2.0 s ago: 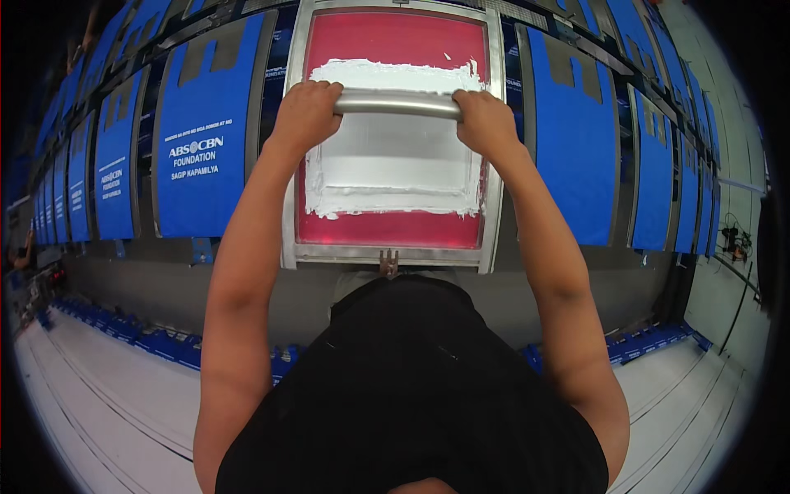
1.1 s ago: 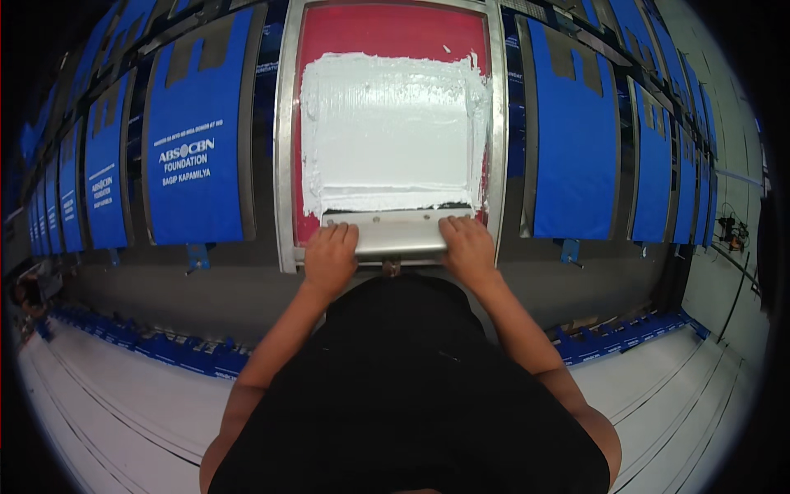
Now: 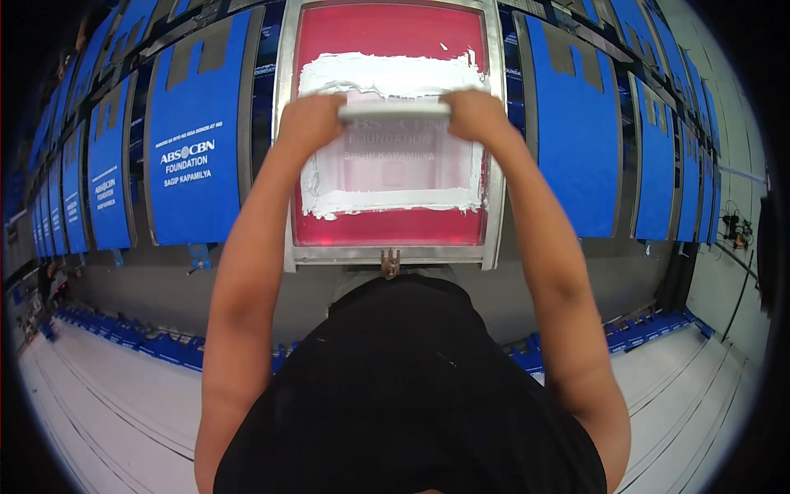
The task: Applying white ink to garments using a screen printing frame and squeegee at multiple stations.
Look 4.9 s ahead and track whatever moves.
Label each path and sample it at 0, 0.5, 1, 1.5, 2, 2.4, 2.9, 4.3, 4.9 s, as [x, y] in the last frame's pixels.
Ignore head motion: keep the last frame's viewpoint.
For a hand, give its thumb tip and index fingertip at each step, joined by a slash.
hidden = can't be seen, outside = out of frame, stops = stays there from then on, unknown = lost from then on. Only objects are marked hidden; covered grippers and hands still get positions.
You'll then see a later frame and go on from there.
metal-handled squeegee: [394, 110] [398, 91] [400, 141] [384, 46] [377, 50] [398, 226] [419, 145] [396, 229] [396, 152]
red screen printing frame: [393, 128] [393, 128] [393, 128] [393, 128] [376, 138] [387, 136] stops
left hand: [341, 120]/[342, 107] [347, 100]/[345, 90] [341, 152]/[346, 145] [364, 196]/[353, 192] [401, 279]/[400, 296] [401, 273]/[399, 292] [394, 269]/[393, 286] [330, 253]/[335, 233] [324, 167]/[324, 148]
right hand: [456, 123]/[447, 110] [454, 100]/[447, 90] [456, 158]/[452, 149] [466, 54]/[447, 42] [437, 53]/[418, 38] [444, 238]/[427, 219] [467, 159]/[449, 138] [472, 238]/[458, 221] [475, 165]/[459, 145]

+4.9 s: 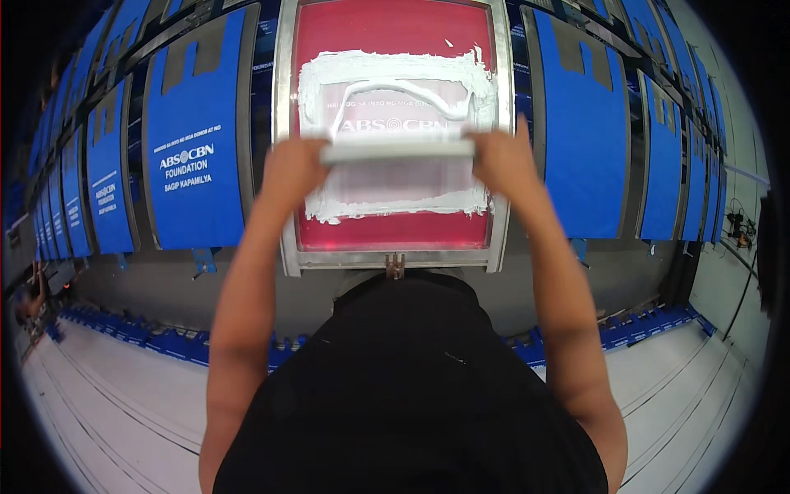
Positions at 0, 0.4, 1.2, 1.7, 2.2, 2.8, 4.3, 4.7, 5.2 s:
metal-handled squeegee: [399, 151] [397, 78] [387, 59] [382, 44] [393, 169] [405, 178] [585, 169] [585, 184] [608, 169]
red screen printing frame: [395, 128] [395, 128] [395, 128] [388, 123] [395, 127] [396, 121] [570, 147] [572, 146] [582, 149]
left hand: [324, 167]/[324, 148] [336, 91]/[330, 75] [323, 72]/[310, 45] [399, 282]/[397, 290] [406, 278]/[407, 298] [387, 271]/[374, 276] [503, 167]/[480, 157] [518, 185]/[490, 164] [572, 166]/[573, 157]
right hand: [481, 162]/[465, 142] [475, 94]/[461, 72] [472, 64]/[451, 44] [457, 50]/[437, 35] [457, 185]/[432, 159] [476, 195]/[479, 170] [628, 187]/[624, 174] [627, 197]/[625, 183] [637, 183]/[632, 171]

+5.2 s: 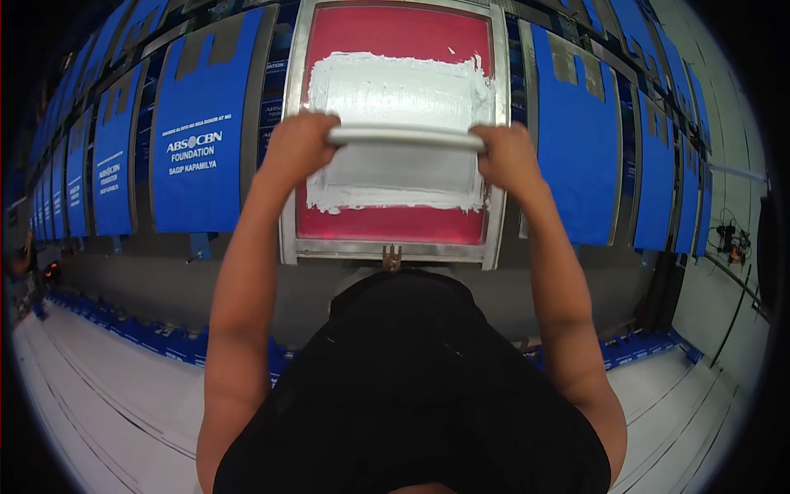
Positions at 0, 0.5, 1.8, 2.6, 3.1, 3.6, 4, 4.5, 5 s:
metal-handled squeegee: [406, 137] [403, 212] [400, 84] [398, 206] [396, 69] [388, 54] [388, 81] [395, 205] [381, 168]
left hand: [331, 143]/[333, 132] [332, 227]/[336, 209] [347, 91]/[338, 79] [325, 214]/[334, 198] [342, 78]/[333, 61] [396, 268]/[395, 280] [399, 271]/[397, 287] [395, 260]/[386, 273] [266, 191]/[250, 184]
right hand: [486, 153]/[473, 137] [478, 223]/[467, 203] [471, 98]/[458, 81] [477, 219]/[460, 197] [471, 80]/[455, 66] [456, 61]/[440, 46] [444, 95]/[425, 75] [455, 215]/[446, 190] [447, 170]/[450, 161]

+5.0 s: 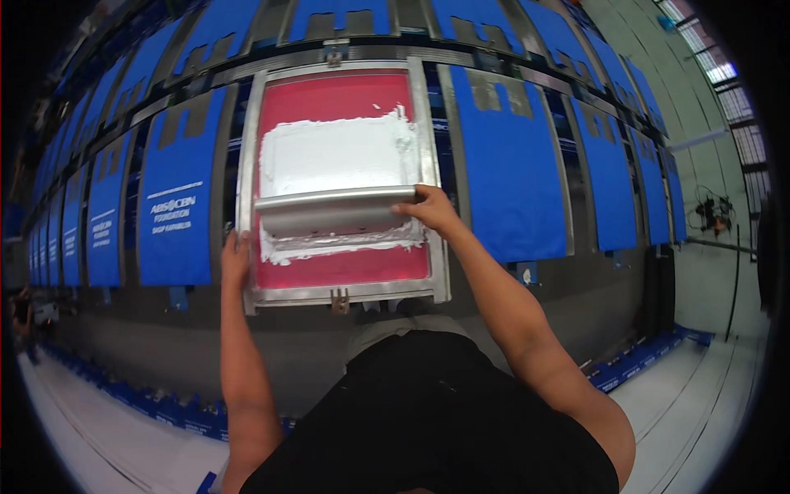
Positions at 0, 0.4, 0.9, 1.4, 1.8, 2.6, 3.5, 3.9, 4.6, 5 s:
metal-handled squeegee: [337, 211] [472, 217] [536, 215] [533, 212] [528, 224] [524, 170] [526, 171] [542, 254] [531, 214] [540, 244]
red screen printing frame: [339, 180] [456, 181] [524, 188] [522, 192] [514, 190] [532, 184] stops
left hand: [243, 234]/[231, 229] [352, 228]/[340, 220] [453, 223]/[436, 215] [448, 215]/[433, 209] [470, 229]/[450, 216] [485, 178]/[491, 162] [489, 176]/[486, 165] [498, 264]/[508, 247] [488, 218]/[493, 206] [492, 252]/[499, 239]
right hand: [395, 209]/[400, 202] [529, 220]/[529, 207] [580, 219]/[578, 208] [576, 216]/[572, 206] [577, 227]/[576, 209] [558, 185]/[553, 172] [565, 183]/[557, 169] [577, 260]/[569, 246] [567, 225]/[560, 210] [582, 251]/[570, 236]

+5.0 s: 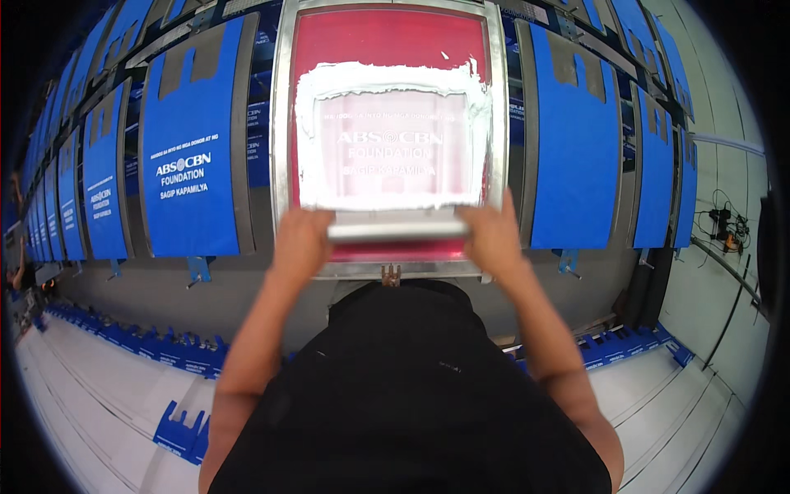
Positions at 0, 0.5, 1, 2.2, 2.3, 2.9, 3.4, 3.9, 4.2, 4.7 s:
metal-handled squeegee: [396, 225] [391, 81] [384, 62] [402, 203] [401, 186] [555, 209] [580, 208] [578, 194] [571, 198] [581, 237]
red screen printing frame: [391, 138] [391, 138] [390, 134] [397, 137] [394, 142] [537, 160] [573, 171] stops
left hand: [319, 237]/[328, 221] [334, 98]/[324, 75] [397, 284]/[400, 294] [341, 257]/[331, 263] [275, 219]/[266, 218] [447, 216]/[425, 196] [499, 219]/[484, 205] [506, 201]/[487, 189] [499, 206]/[485, 194] [553, 246]/[555, 232]
right hand: [477, 235]/[459, 212] [471, 90]/[452, 73] [458, 68]/[440, 54] [480, 216]/[484, 197] [474, 201]/[477, 185] [613, 235]/[616, 218] [621, 221]/[619, 209] [620, 208]/[616, 195] [614, 209]/[612, 197] [615, 244]/[612, 231]

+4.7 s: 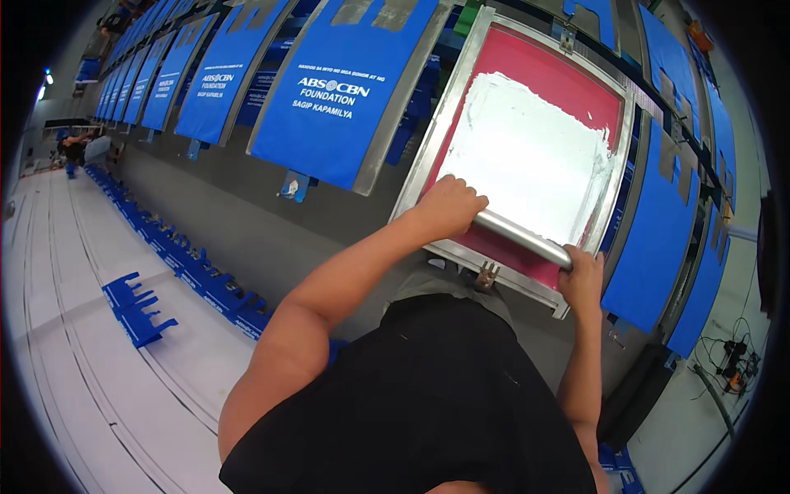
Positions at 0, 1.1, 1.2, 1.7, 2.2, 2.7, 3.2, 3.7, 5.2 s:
metal-handled squeegee: [512, 233] [507, 242] [502, 255] [527, 181] [542, 134] [542, 123] [534, 154] [557, 88] [526, 193]
left hand: [463, 221]/[471, 207] [441, 230]/[454, 213] [445, 240]/[457, 228] [469, 165]/[472, 148] [499, 120]/[490, 106] [498, 108]/[493, 93] [478, 135]/[485, 126] [484, 200]/[471, 196] [412, 167]/[399, 162]
right hand: [568, 269]/[566, 250] [562, 278]/[558, 257] [553, 289]/[550, 266] [583, 218]/[578, 199] [593, 175]/[587, 156] [589, 157]/[585, 141] [581, 195]/[576, 177] [609, 129]/[605, 113] [576, 228]/[577, 220]

